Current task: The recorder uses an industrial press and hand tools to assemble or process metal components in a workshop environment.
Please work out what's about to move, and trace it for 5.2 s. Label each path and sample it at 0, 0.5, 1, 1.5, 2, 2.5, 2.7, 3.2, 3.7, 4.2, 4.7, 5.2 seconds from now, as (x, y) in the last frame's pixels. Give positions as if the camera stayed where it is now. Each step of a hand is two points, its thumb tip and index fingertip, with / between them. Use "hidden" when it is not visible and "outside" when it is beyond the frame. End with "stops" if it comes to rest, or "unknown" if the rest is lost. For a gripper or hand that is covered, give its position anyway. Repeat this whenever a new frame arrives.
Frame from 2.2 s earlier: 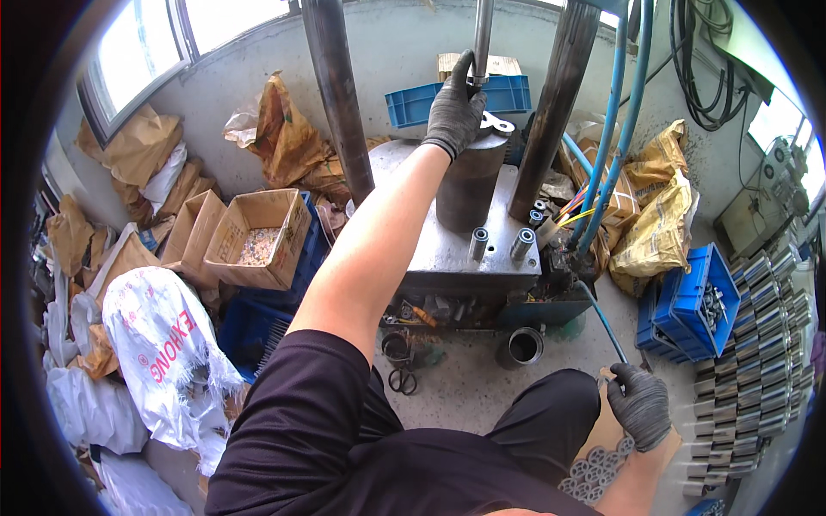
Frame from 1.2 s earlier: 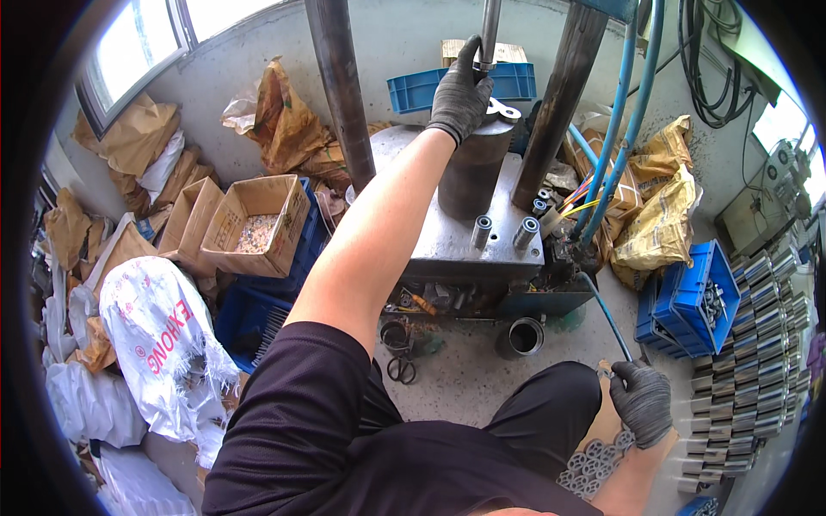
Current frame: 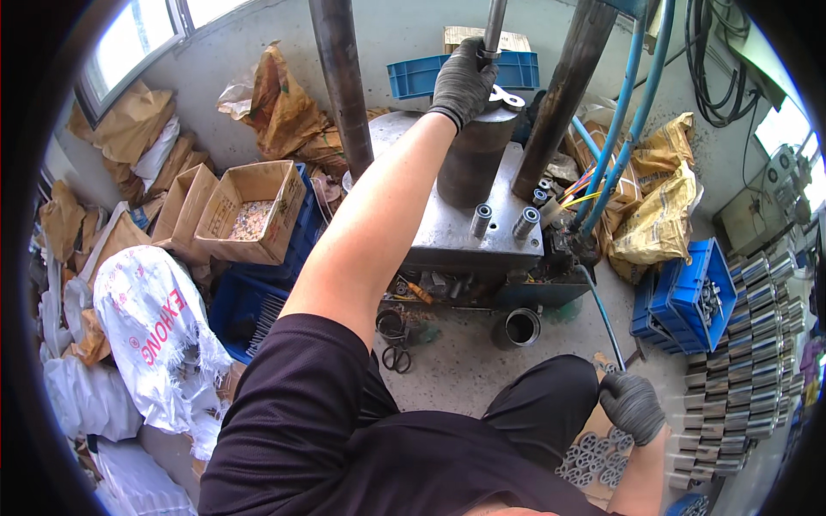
blue press lever with ball knob: (605, 322) (610, 318) (610, 318) (611, 315) (611, 314) (613, 308) (616, 305) (647, 234) (649, 235) (648, 234) (642, 251) (595, 288)
long steel sleeve tube: (496, 21) (494, 25) (493, 34) (492, 34) (494, 35) (492, 35) (492, 35) (493, 37) (491, 31) stops
steel shaft with fitted gear: (490, 74) (489, 73) (483, 86) stops
left hand: (493, 68)/(484, 48) (496, 69)/(484, 52) (488, 62)/(492, 59) (480, 64)/(492, 62) (480, 64)/(493, 65) (480, 67)/(491, 68) (480, 66)/(491, 67) (480, 66)/(490, 66) (489, 58)/(491, 61) (483, 60)/(475, 58) (485, 213)/(486, 206) (486, 220)/(485, 213)
right hand: (605, 393)/(604, 385) (611, 381)/(610, 372) (611, 383)/(614, 379) (616, 377)/(612, 367) (618, 371)/(615, 361) (627, 362)/(623, 348) (647, 334)/(646, 320) (682, 160)/(682, 155) (675, 164)/(678, 162) (673, 164)/(676, 166) (679, 193)/(684, 195) (598, 317)/(605, 296)

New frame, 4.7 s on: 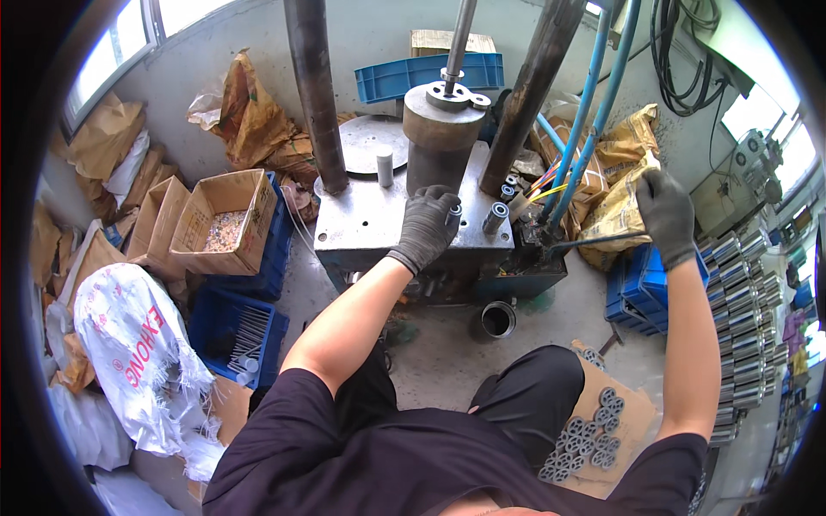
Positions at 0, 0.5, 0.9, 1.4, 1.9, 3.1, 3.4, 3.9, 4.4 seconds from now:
blue press lever with ball knob: (610, 237) (567, 274) (625, 299) (625, 299) (625, 299) (625, 299) (625, 299) (625, 299) (624, 264)
long steel sleeve tube: (461, 35) (461, 35) (461, 35) (461, 35) (450, 33) (352, 59) (359, 45) (425, 1) (412, 0)
steel shaft with fitted gear: (448, 94) (448, 94) (448, 94) (448, 94) (441, 89) (431, 74) (434, 76) (455, 67) (447, 63)
small steel ball bearing: (454, 209) (456, 214) (478, 279) (488, 246) (487, 241) (472, 127) (467, 98) (467, 106) (463, 105)
left hand: (455, 211)/(456, 204) (456, 218)/(455, 211) (480, 268)/(482, 251) (440, 135)/(429, 121) (451, 87)/(445, 71) (426, 56)/(393, 44) (434, 62)/(413, 56) (462, 53)/(448, 43) (451, 48)/(439, 42)
right hand: (644, 180)/(648, 182) (572, 302)/(577, 281) (475, 288)/(481, 265) (489, 253)/(487, 245) (499, 241)/(495, 234) (458, 106)/(467, 93) (457, 104)/(473, 83) (553, 228)/(548, 211) (637, 244)/(642, 244)

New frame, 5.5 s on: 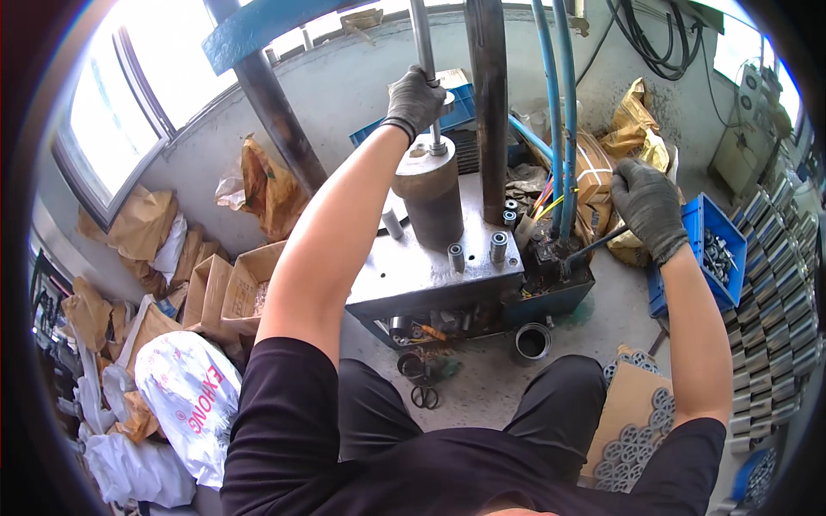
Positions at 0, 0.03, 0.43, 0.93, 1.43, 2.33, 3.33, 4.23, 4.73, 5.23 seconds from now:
blue press lever with ball knob: (607, 239) (607, 238) (601, 289) (597, 297) (601, 311) (603, 311) (608, 243) (600, 301) stops
right hand: (617, 177)/(621, 176) (619, 181)/(623, 181) (625, 302)/(624, 285) (623, 348)/(616, 335) (616, 376)/(620, 372) (619, 370)/(616, 364) (630, 173)/(627, 142) (616, 353)/(614, 343) (618, 363)/(615, 355) (618, 357)/(614, 346)

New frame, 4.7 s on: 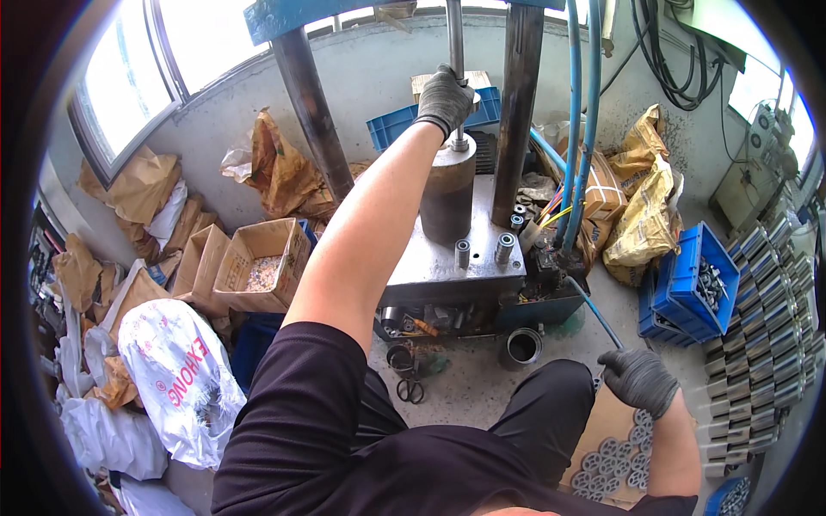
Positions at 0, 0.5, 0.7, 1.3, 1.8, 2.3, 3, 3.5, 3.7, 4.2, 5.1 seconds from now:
blue press lever with ball knob: (599, 317) (599, 314) (600, 316) (618, 251) (617, 250) (597, 298) (613, 304) stops
long steel sleeve tube: (456, 36) (456, 40) (457, 40) (458, 45) (362, 169) (423, 242) (429, 251) stops
steel shaft with fitted gear: (465, 103) (466, 103) (466, 104) (466, 106) (465, 186) (454, 278) (466, 345) (520, 364) (598, 419) outside hidden
small steel ball bearing: (460, 146) (461, 146) (461, 146) (461, 145) (489, 197) (475, 311) (477, 386) (519, 404) hidden hidden hidden
left hand: (469, 90)/(459, 82) (471, 90)/(457, 84) (473, 92)/(458, 84) (469, 89)/(455, 84) (459, 178)/(446, 153) (449, 260)/(460, 263) (471, 319)/(476, 318) (467, 331)/(475, 319) (469, 334)/(475, 323) (469, 356)/(478, 347) (471, 379)/(479, 368)
right hand: (609, 372)/(607, 364) (611, 366)/(607, 355) (611, 370)/(608, 360) (640, 181)/(639, 177) (637, 177)/(640, 176) (625, 305)/(624, 296) (487, 341)/(468, 344) (548, 356)/(519, 360) (618, 425)/(607, 402) outside outside

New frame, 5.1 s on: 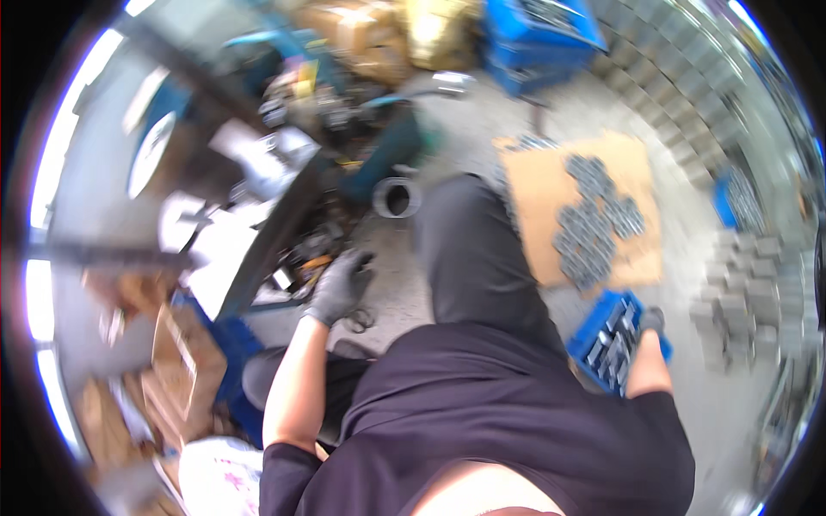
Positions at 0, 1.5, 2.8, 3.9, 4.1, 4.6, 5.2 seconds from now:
plain steel shaft: hidden (354, 412) (232, 232) (287, 196) (323, 190) (545, 191) (595, 278)
small steel ball bearing: (258, 145) (258, 145) (264, 143) (282, 209) (318, 189) (553, 185) (602, 279)
left hand: (357, 280)/(356, 263) (361, 404)/(356, 407) (224, 237)/(245, 225) (297, 223)/(292, 215) (307, 226)/(300, 214) (319, 259)/(314, 242) (325, 270)/(325, 253)
right hand: (619, 304)/(624, 306) (381, 192)/(374, 187) (276, 150)/(267, 142) (273, 203)/(274, 213) (310, 181)/(315, 186) (552, 169)/(545, 178) (609, 269)/(599, 274)

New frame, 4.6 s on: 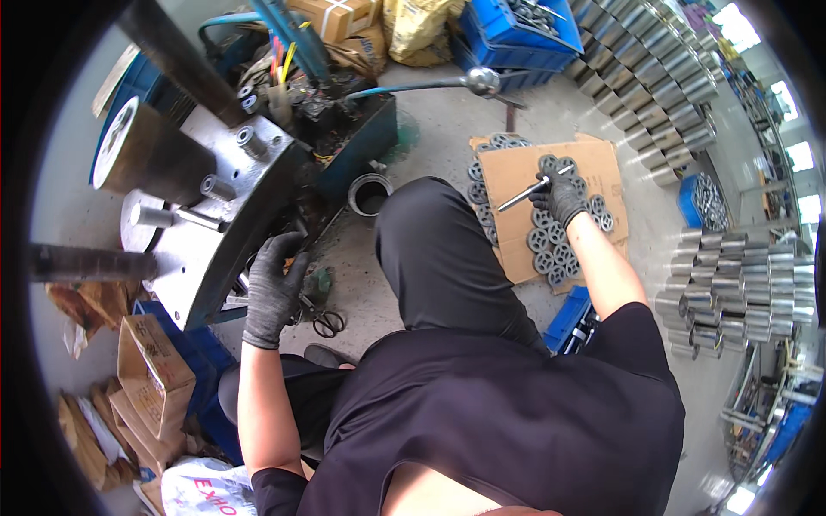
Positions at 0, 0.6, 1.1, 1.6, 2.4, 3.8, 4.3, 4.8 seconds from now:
blue press lever with ball knob: (416, 86) (416, 86) (416, 86) (416, 86) (416, 86) (416, 86) (416, 86) (375, 92)
plain steel shaft: (534, 188) (581, 275) (571, 289) (560, 286) (552, 272) hidden (333, 131) (277, 230)
small steel ball bearing: (543, 183) (587, 276) (575, 283) (563, 290) hidden hidden (348, 127) (279, 215)
spoked metal gear wheel: (558, 276) (558, 276) (558, 276) (550, 278) (554, 277) hidden (361, 180) (314, 256)
left hand: (305, 258)/(299, 240) (310, 269)/(310, 250) (312, 279)/(309, 265) (303, 294)/(300, 280) (321, 295)/(319, 285) (348, 270)/(342, 252) (338, 212)/(318, 189) (305, 223)/(317, 221)
right hand: (543, 167)/(534, 175) (595, 267)/(585, 272) (586, 284)/(577, 285) (548, 275)/(547, 279) (556, 266)/(567, 264) (488, 217)/(483, 211) (362, 171)/(364, 152) (391, 94)/(376, 68)

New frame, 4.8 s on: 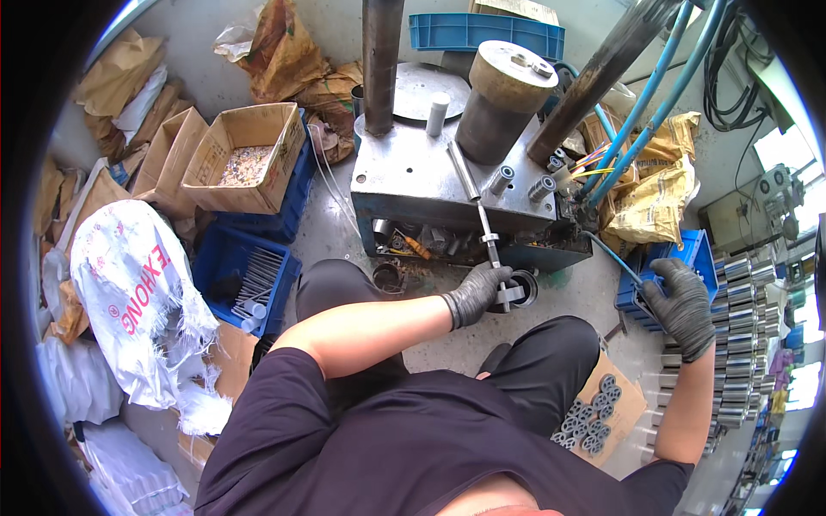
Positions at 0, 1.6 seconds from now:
long steel sleeve tube: (463, 172) outside
plain steel shaft: (492, 248) (491, 15)
small steel ball bearing: (490, 237) (493, 1)
spoked metal gear wheel: (508, 294) (490, 38)
left hand: (515, 269)/(516, 275) (509, 33)/(502, 31)

